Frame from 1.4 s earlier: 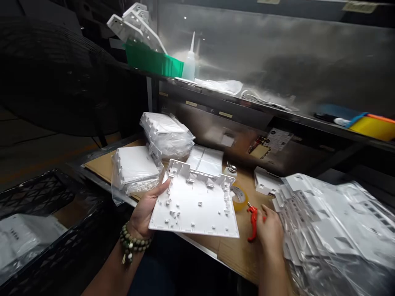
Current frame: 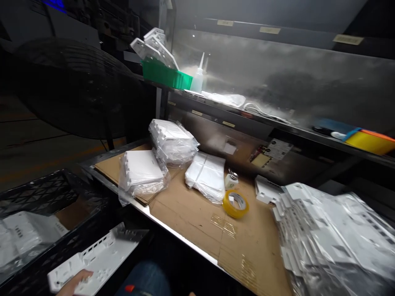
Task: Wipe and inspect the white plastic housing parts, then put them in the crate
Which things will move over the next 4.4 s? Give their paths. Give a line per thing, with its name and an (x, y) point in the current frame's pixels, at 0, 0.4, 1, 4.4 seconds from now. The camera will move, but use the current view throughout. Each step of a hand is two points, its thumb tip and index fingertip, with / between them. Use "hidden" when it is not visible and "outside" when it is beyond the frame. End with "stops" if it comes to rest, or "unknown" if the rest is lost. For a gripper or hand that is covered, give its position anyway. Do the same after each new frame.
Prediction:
red air blow gun: hidden (270, 231) (260, 229) (260, 229)

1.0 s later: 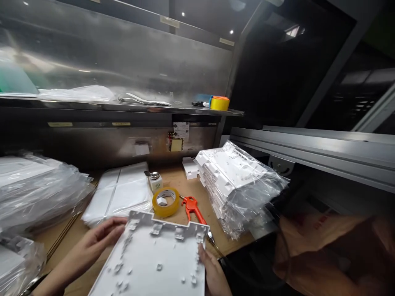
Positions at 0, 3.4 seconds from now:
left hand: (117, 228)/(121, 228) (130, 192)/(134, 184)

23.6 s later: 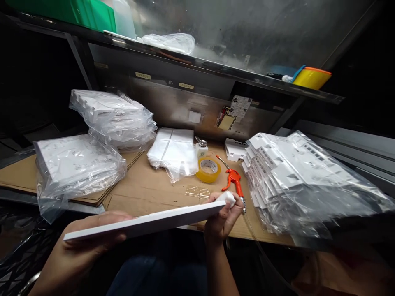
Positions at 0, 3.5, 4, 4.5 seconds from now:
white plastic housing with logo: hidden hidden (190, 202) (177, 193)
small white wiping cloth: (226, 199) hidden (243, 197) (152, 250)

